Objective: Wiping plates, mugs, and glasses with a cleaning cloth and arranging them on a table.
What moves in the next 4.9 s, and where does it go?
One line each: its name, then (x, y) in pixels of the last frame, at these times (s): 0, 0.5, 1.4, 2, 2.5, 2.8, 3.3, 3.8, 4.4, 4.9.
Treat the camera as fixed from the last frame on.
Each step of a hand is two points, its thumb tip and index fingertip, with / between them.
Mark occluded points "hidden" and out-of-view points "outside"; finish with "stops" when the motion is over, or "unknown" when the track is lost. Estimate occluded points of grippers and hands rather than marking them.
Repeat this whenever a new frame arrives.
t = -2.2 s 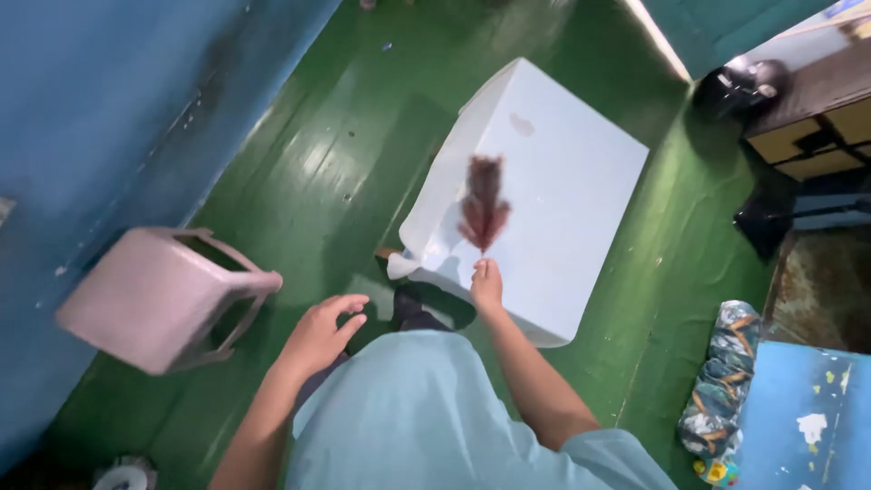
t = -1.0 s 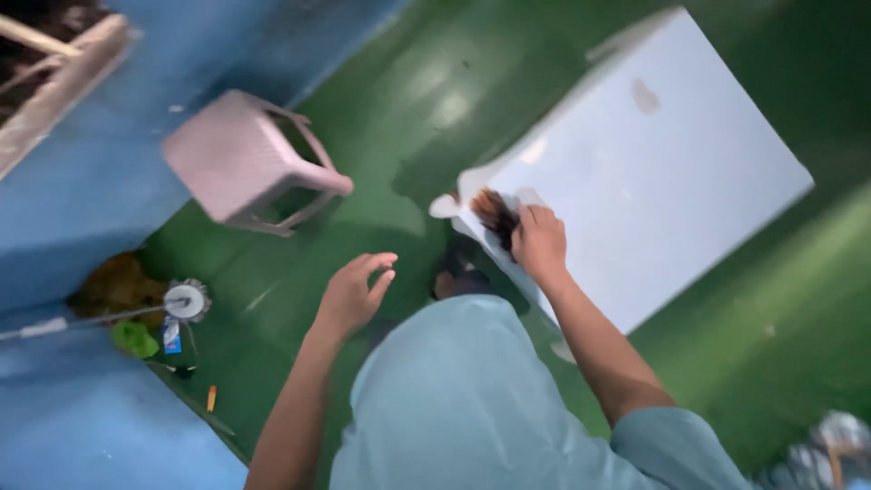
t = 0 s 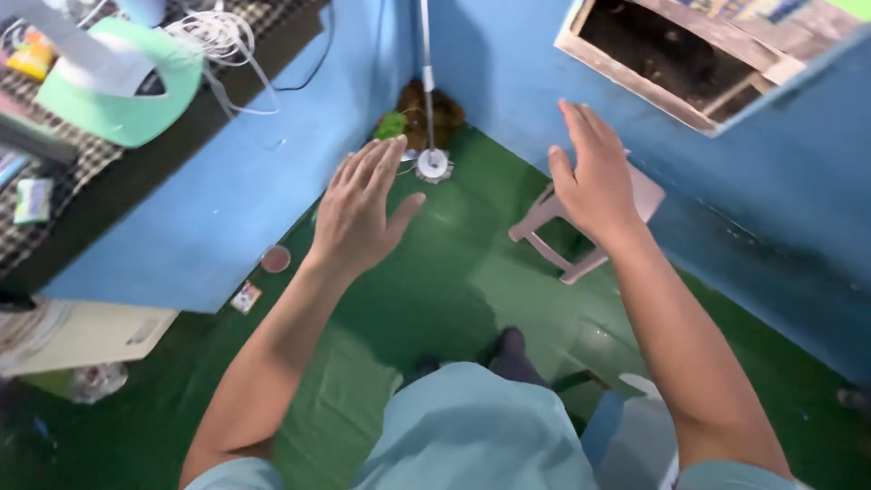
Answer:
black cloth: hidden hidden outside outside (173, 49) (173, 49) (173, 49) (173, 49) hidden hidden
clear glass mug: hidden hidden outside outside outside outside outside outside (550, 129) (572, 223)
left hand: (418, 197)/(398, 136) (322, 90)/(286, 41) outside outside outside outside outside outside (512, 139)/(587, 83) (547, 205)/(630, 212)
right hand: (556, 153)/(564, 104) (446, 30)/outside outside outside outside outside outside outside (527, 158)/(542, 170) (527, 222)/(557, 238)

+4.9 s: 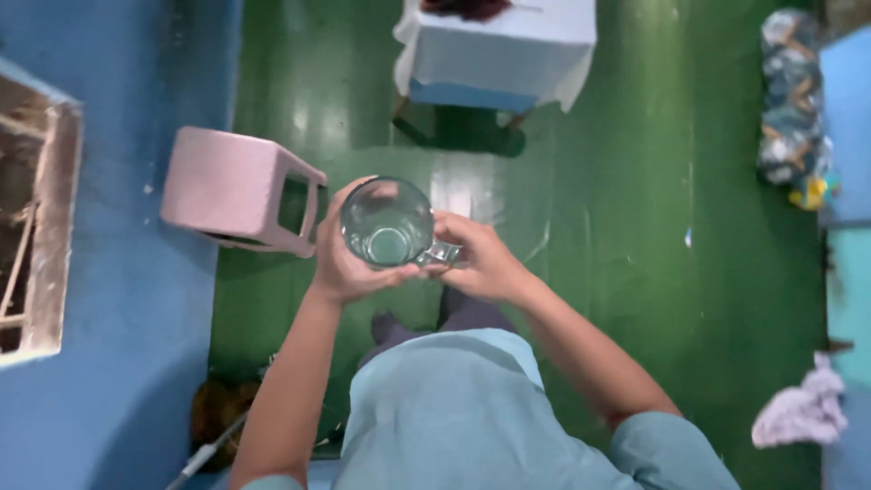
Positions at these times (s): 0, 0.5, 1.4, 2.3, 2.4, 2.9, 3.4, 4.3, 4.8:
clear glass mug: (388, 226) (527, 168) (564, 8) outside outside outside outside outside outside
left hand: (418, 267)/(375, 181) (543, 205)/(541, 122) (576, 25)/outside outside outside outside outside (413, 126)/(380, 119) (405, 413)/(371, 449)
right hand: (425, 272)/(423, 234) (557, 210)/(547, 198) (588, 40)/(577, 43) outside outside outside outside outside (315, 271)/(281, 271)

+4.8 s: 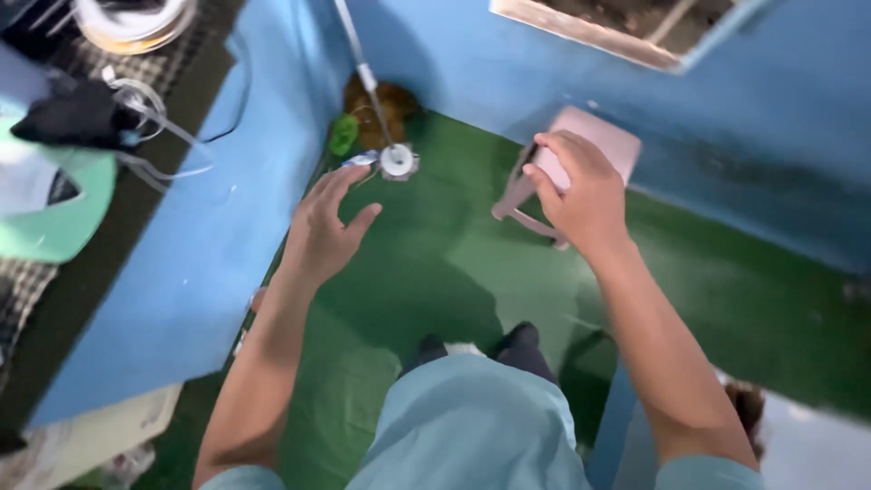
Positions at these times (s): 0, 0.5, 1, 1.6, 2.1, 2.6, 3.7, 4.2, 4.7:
black mug: hidden hidden hidden outside outside outside (432, 99) (599, 179) (653, 283)
left hand: (375, 207)/(362, 168) (305, 137)/(274, 103) (283, 84)/(240, 55) outside/(117, 12) outside outside (413, 152)/(409, 103) (531, 199)/(610, 163) (577, 289)/(670, 289)
right hand: (529, 170)/(541, 141) (407, 58)/(404, 15) outside outside outside outside (478, 150)/(476, 175) (564, 252)/(542, 248) (564, 320)/(570, 314)

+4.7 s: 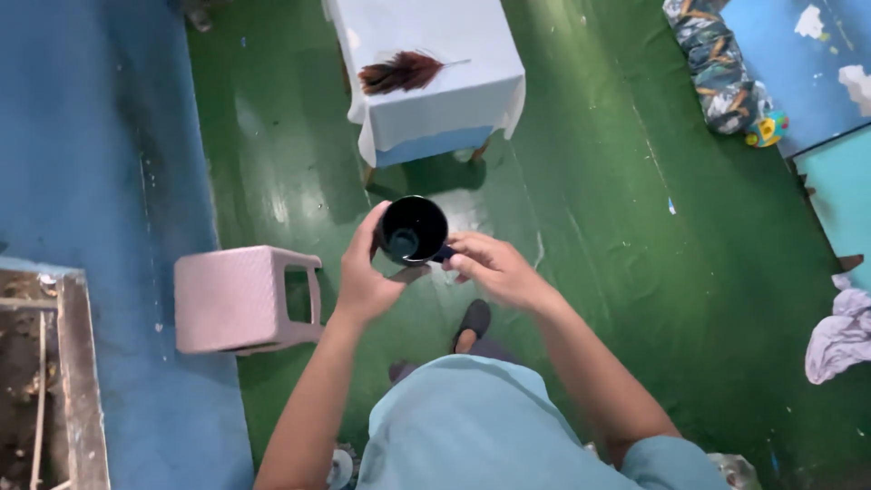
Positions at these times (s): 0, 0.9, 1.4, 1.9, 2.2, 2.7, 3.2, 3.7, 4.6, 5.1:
black mug: (412, 230) (513, 109) (495, 6) outside outside outside outside outside hidden hidden
left hand: (428, 268)/(384, 203) (490, 163)/(470, 115) (437, 94)/(431, 67) (405, 67)/(401, 49) (405, 41)/(400, 22) (432, 5)/outside outside (412, 34)/(395, 21) (426, 363)/(388, 423) outside
right hand: (456, 261)/(444, 257) (526, 150)/(520, 161) (512, 70)/(503, 80) (499, 25)/(493, 36) outside/(484, 4) outside outside (412, 29)/(416, 22) (321, 278)/(247, 265) outside

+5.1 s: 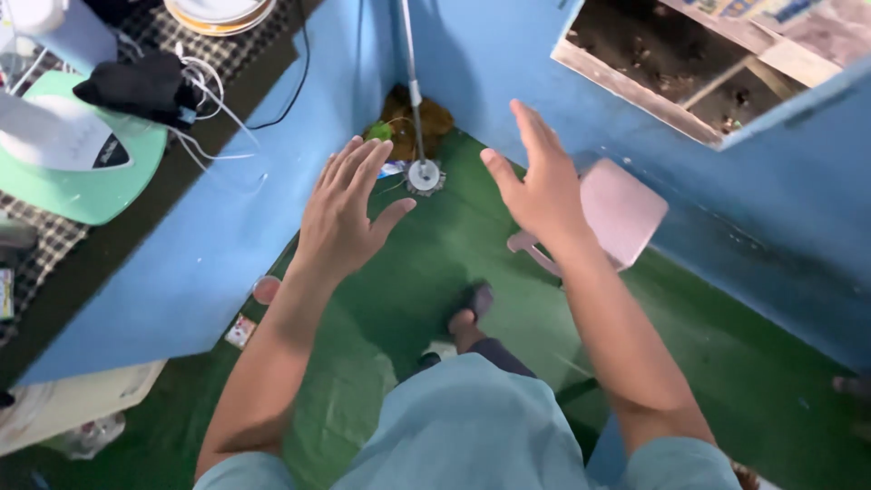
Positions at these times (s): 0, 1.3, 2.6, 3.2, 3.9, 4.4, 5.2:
white plate with grey rim: (218, 5) (218, 5) outside outside (473, 125) (602, 338) outside
pair of metal spoons: outside outside outside outside (453, 150) (502, 242) (627, 343)
left hand: (409, 203)/(384, 142) outside outside outside (456, 132)/(455, 113) (508, 256)/(523, 249) (670, 362)/(676, 361)
right hand: (487, 154)/(519, 100) outside outside outside (487, 170)/(504, 170) (578, 386)/(587, 401) outside

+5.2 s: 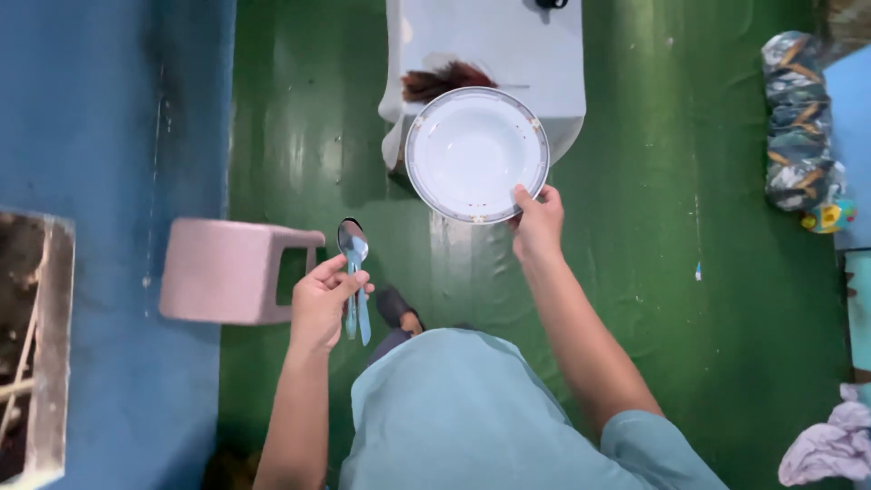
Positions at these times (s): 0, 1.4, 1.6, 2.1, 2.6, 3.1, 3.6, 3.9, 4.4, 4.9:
white plate with grey rim: (478, 155) outside stops
pair of metal spoons: (355, 269) (368, 81) (374, 77) (386, 72) (427, 12) (449, 6) outside outside stops
left hand: (360, 276)/(352, 254) (379, 61)/(370, 63) (383, 58)/(375, 61) (393, 61)/(378, 63) (434, 12)/(419, 12) (454, 16)/(440, 16) (425, 32)/(420, 32) (420, 36)/(416, 38) (422, 29)/(419, 30) (393, 93)/(388, 92)
right hand: (518, 183)/(529, 180) outside outside outside (440, 41)/(434, 52) (448, 52)/(446, 59) outside outside outside (499, 81)/(492, 69)

